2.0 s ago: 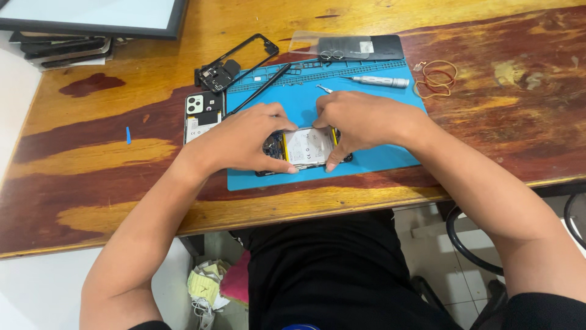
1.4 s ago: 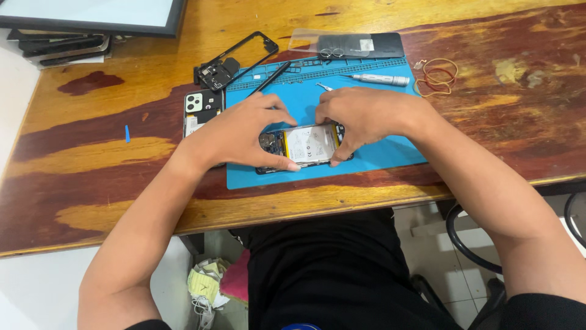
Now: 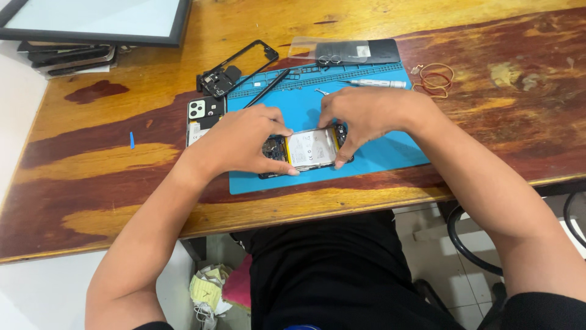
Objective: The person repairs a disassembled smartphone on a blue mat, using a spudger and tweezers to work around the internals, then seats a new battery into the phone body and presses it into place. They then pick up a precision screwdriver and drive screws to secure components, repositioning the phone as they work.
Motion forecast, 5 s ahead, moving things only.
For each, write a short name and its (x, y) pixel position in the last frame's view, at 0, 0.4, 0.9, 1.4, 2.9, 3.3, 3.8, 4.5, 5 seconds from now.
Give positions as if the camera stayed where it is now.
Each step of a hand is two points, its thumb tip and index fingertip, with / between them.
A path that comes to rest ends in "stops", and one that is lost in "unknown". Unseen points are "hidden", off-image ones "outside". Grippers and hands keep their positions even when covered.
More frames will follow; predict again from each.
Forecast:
black phone midframe: (240, 68) (240, 68) (240, 68) (240, 68) (240, 68) (240, 68) (240, 68) (239, 68) (242, 45)
black cleaning brush: (263, 92) (263, 92) (263, 92) (263, 92) (276, 92) (276, 97) (277, 86) (285, 107) (287, 116)
left hand: (293, 177)/(288, 136) (285, 181)/(279, 135) (280, 178)/(269, 138) (281, 179)/(269, 138) (246, 101)/(243, 96) (247, 100)/(239, 91) (260, 97)/(255, 90) (234, 90)/(195, 60) (227, 66)/(208, 55)
right hand: (342, 169)/(325, 127) (349, 165)/(337, 124) (348, 168)/(337, 127) (343, 164)/(340, 125) (359, 65)/(361, 56) (344, 73)/(356, 37) (306, 99)/(306, 78) (309, 109)/(307, 97) (310, 114)/(309, 101)

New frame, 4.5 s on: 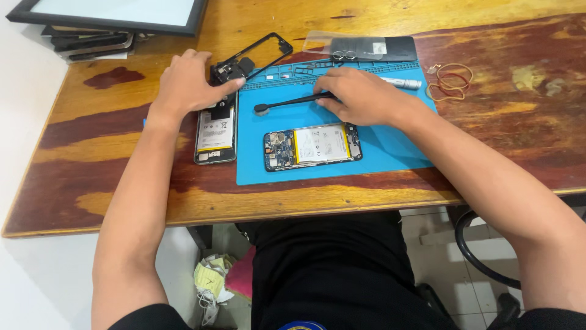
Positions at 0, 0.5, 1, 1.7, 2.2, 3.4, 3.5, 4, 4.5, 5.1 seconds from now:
black phone midframe: (253, 60) (257, 37) (282, 42) (295, 80) (308, 110) (309, 143) stops
left hand: (247, 82)/(210, 50) (242, 57)/(223, 46) (244, 54)/(249, 68) (242, 59)/(262, 57) (267, 149)/(274, 98) (276, 181)/(277, 124) stops
right hand: (321, 105)/(319, 93) (322, 110)/(321, 97) (323, 67)/(340, 11) (320, 114)/(324, 51) (334, 137)/(340, 90) (341, 172)/(341, 117) (342, 174)/(343, 123) (347, 167)/(340, 120) (351, 129)/(348, 121) (352, 170)/(355, 123)

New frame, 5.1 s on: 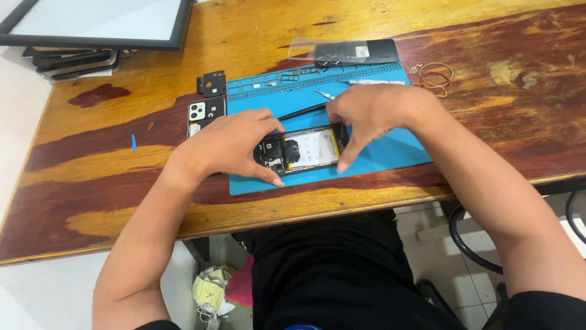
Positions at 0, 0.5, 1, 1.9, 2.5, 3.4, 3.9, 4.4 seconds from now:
right hand: (345, 172)/(344, 126) (347, 169)/(335, 124) (347, 166)/(331, 121) (345, 164)/(345, 134) (346, 165)/(336, 121) (348, 164)/(336, 120) (348, 166)/(333, 117) (341, 150)/(329, 105)

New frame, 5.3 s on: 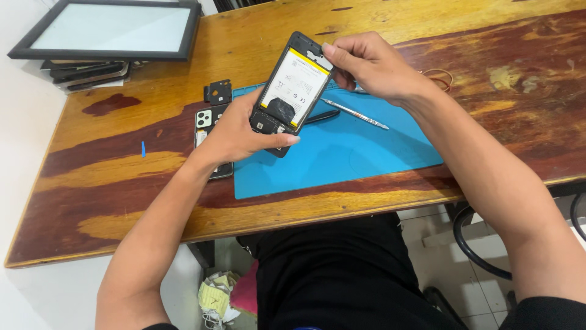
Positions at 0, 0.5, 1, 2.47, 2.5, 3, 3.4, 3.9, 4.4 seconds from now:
opened smartphone with white battery: (291, 93) (300, 100) (309, 97) (296, 74) (295, 75) (294, 78) (295, 78) (294, 88) (281, 60)
black phone midframe: (291, 93) (300, 100) (309, 97) (296, 74) (295, 75) (294, 78) (295, 78) (294, 88) (281, 60)
left hand: (296, 143)/(293, 99) (290, 110)/(299, 107) (272, 87)/(288, 107) (275, 101)/(269, 87) (275, 101)/(269, 87) (278, 107)/(268, 94) (281, 108)/(269, 94) (276, 109)/(275, 94) (254, 81)/(263, 79)
right hand: (326, 50)/(332, 77) (326, 46)/(316, 72) (336, 34)/(327, 58) (318, 105)/(327, 42) (317, 105)/(327, 38) (313, 105)/(318, 47) (311, 106)/(317, 46) (307, 115)/(316, 60) (329, 40)/(317, 48)

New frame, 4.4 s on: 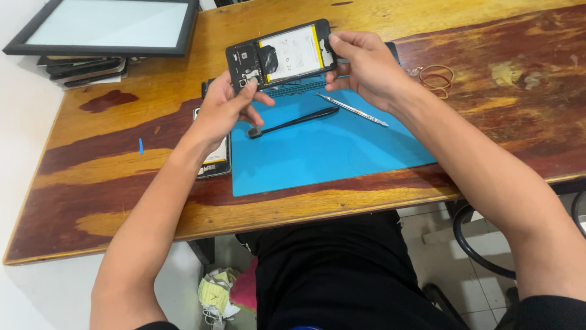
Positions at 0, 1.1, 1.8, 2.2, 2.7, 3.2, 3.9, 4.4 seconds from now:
opened smartphone with white battery: (280, 56) (258, 99) (280, 119) (284, 123) (289, 106) (291, 116) (294, 129) (302, 150)
black phone midframe: (280, 56) (258, 99) (280, 119) (284, 123) (289, 106) (291, 116) (294, 129) (302, 150)
left hand: (252, 78)/(261, 75) (223, 56)/(234, 76) (243, 66)/(259, 88) (247, 70)/(255, 94) (245, 77)/(256, 80) (281, 141)/(283, 84) (283, 150)/(284, 109) (268, 112)/(272, 105)
right hand: (329, 35)/(316, 43) (295, 93)/(299, 112) (290, 101)/(292, 110) (289, 97)/(306, 117) (304, 141)/(302, 77) (309, 143)/(298, 88) (314, 143)/(303, 108) (313, 178)/(310, 128)

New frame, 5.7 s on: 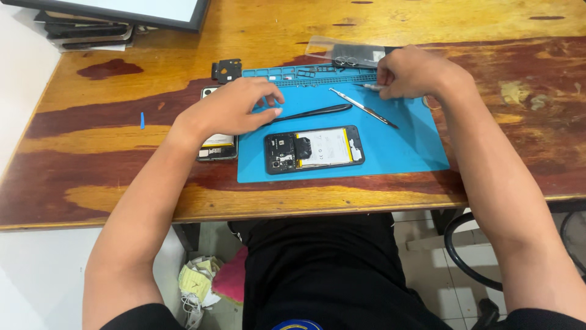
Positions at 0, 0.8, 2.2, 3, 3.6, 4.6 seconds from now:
silver precision screwdriver: (379, 88) (350, 81) (330, 79) (337, 64) (352, 44) (346, 61)
left hand: (279, 115)/(280, 97) (277, 109)/(281, 91) (298, 102)/(295, 97) (276, 71)/(279, 78) (287, 89)/(291, 89) (289, 86)/(295, 98)
right hand: (385, 97)/(384, 83) (328, 93)/(325, 85) (305, 94)/(305, 99) (323, 74)/(325, 55) (333, 52)/(360, 6) (327, 72)/(359, 46)

